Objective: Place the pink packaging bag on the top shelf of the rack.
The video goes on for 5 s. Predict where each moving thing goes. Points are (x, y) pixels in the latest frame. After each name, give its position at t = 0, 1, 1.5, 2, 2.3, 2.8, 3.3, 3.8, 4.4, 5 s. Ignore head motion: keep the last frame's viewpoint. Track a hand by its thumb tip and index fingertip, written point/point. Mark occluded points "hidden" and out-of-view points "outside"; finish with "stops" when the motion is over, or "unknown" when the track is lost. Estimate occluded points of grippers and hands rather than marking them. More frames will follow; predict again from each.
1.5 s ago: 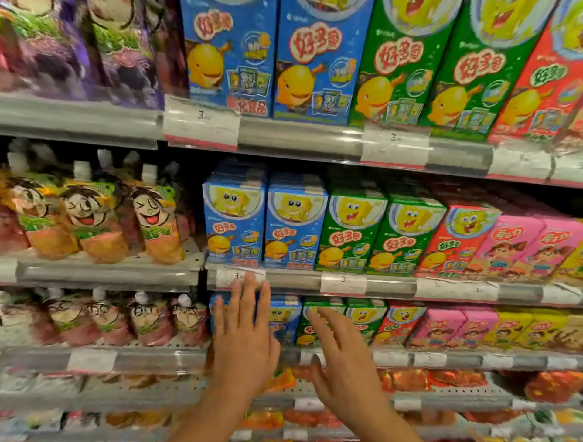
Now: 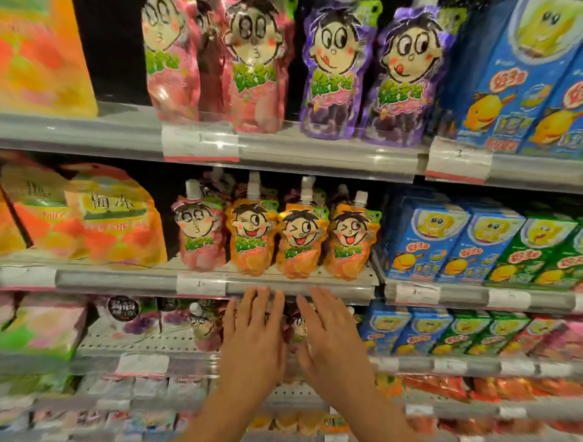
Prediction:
orange jelly drink pouch: (351, 240) (351, 240) (351, 240) (350, 243) (351, 258) (337, 343) (317, 384) (308, 406) (238, 412) (187, 328)
pink jelly drink pouch: (207, 329) (207, 329) (207, 329) (207, 329) (207, 329) (207, 329) (207, 329) (203, 340) (164, 422) outside
left hand: (281, 348)/(276, 298) (221, 337)/(216, 290) (217, 330)/(215, 289) (217, 335)/(217, 289) (212, 337)/(216, 289) (184, 329)/(198, 314) (194, 333)/(183, 300) (192, 344)/(193, 331) (160, 415)/(162, 403) outside/(103, 424)
right hand: (303, 340)/(303, 301) (283, 336)/(287, 304) (365, 229)/(392, 199) (357, 232)/(374, 216) (359, 257)/(373, 260) (348, 335)/(362, 333) (328, 382)/(332, 370) (316, 402)/(320, 394) (241, 394)/(241, 391) (201, 322)/(199, 321)

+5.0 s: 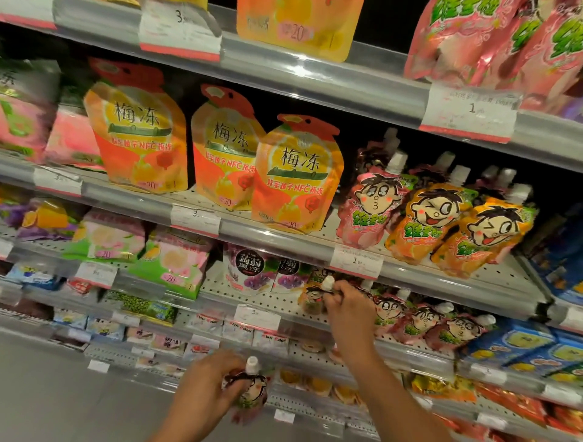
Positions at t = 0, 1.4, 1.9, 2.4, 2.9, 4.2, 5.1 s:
orange jelly drink pouch: (314, 297) (329, 291) stops
pink jelly drink pouch: (250, 394) (286, 355) (409, 361) outside (547, 253) (551, 257) (540, 256)
left hand: (250, 389)/(259, 373) (288, 346)/(291, 335) (411, 340)/(411, 329) (396, 317)/(385, 279) (376, 323)/(384, 278) (378, 326)/(384, 277) (377, 329)/(385, 278)
right hand: (330, 295)/(328, 294) (325, 344)/(325, 325) (424, 352)/(424, 354) outside outside outside (508, 217)/(531, 183)

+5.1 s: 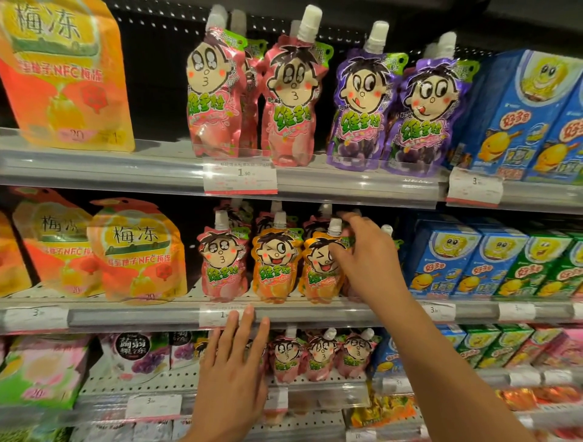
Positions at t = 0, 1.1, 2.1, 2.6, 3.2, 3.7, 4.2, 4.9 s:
orange jelly drink pouch: (322, 266) (322, 362) (347, 411) (339, 414) (327, 412) (278, 372) (251, 364) (248, 359)
pink jelly drink pouch: (287, 356) hidden (258, 360) (258, 366) (262, 399) (213, 389) (204, 393) (206, 393)
left hand: (261, 379)/(261, 324) (267, 375)/(264, 328) (261, 345)/(256, 353) (262, 348)/(264, 349) (265, 372)/(263, 366) (223, 371)/(215, 365) (215, 368)/(206, 368) (217, 370)/(206, 367)
right hand: (331, 243)/(340, 212) (333, 363)/(338, 354) (355, 407)/(360, 391) (350, 408)/(353, 392) (343, 397)/(345, 382) (296, 361)/(301, 350) (264, 352)/(264, 345) (256, 345)/(265, 334)

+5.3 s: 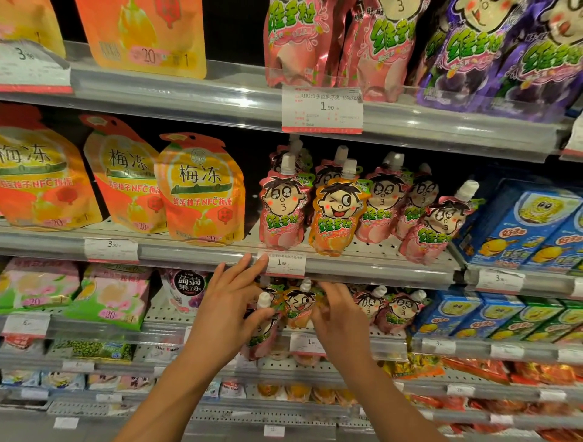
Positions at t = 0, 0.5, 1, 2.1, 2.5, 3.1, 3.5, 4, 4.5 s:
pink jelly drink pouch: (261, 330) (305, 343) (350, 330) (390, 219) (386, 224) (390, 220) stops
left hand: (276, 311)/(264, 309) (320, 311)/(319, 296) (349, 338)/(352, 319) (306, 325)/(310, 273) (308, 326)/(310, 274) (307, 324)/(311, 274) (308, 316)/(307, 275) (273, 406)/(273, 353) (279, 376)/(270, 342)
right hand: (314, 304)/(317, 283) (313, 321)/(317, 317) (377, 314)/(385, 301) (419, 199)/(427, 187) (414, 204)/(415, 186) (399, 250)/(391, 244) (330, 385)/(334, 345) (336, 402)/(340, 349) (331, 434)/(331, 393)

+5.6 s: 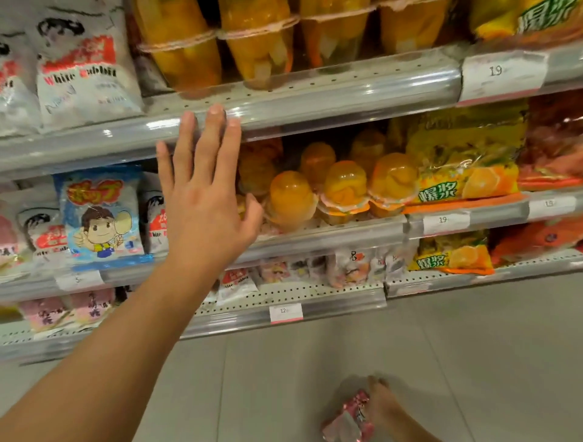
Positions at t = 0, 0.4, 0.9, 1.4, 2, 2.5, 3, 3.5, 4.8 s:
pink jelly drink pouch: (349, 421) (339, 410) (305, 291) hidden hidden hidden hidden hidden hidden
left hand: (249, 191)/(227, 119) (251, 186)/(226, 120) (255, 194)/(227, 122) outside unknown
right hand: (361, 382)/(367, 364) (364, 395)/(353, 390) (342, 285)/(332, 274) unknown

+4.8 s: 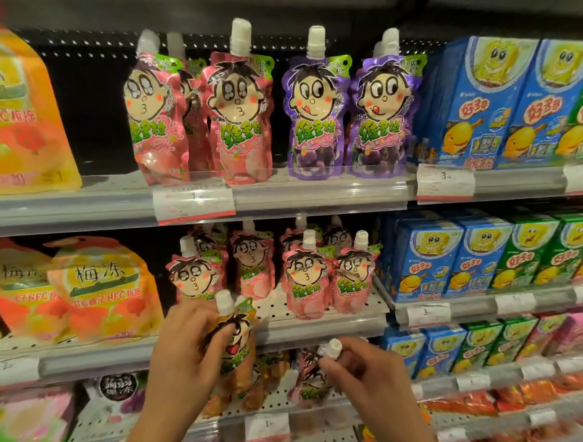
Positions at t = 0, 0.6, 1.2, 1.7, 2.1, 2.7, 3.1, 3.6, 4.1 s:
orange jelly drink pouch: (232, 344) (225, 380) (229, 382) (228, 380) (226, 375) (224, 381) (259, 406) (294, 399) (282, 403)
pink jelly drink pouch: (314, 378) (264, 349) (239, 294) (246, 288) (252, 284) stops
left hand: (230, 324)/(221, 330) (222, 368)/(210, 373) (218, 372)/(211, 373) (220, 370)/(211, 372) (216, 367)/(209, 374) (219, 367)/(208, 372) (259, 384)/(253, 386) (245, 401)/(244, 369) (240, 371)/(239, 355)
right hand: (324, 361)/(328, 356) (270, 312)/(295, 332) (243, 278)/(250, 279) (238, 253)/(259, 260) (247, 253)/(265, 234) (231, 382)/(229, 364) (261, 385)/(266, 358) (305, 401)/(309, 397) (295, 405)/(300, 401)

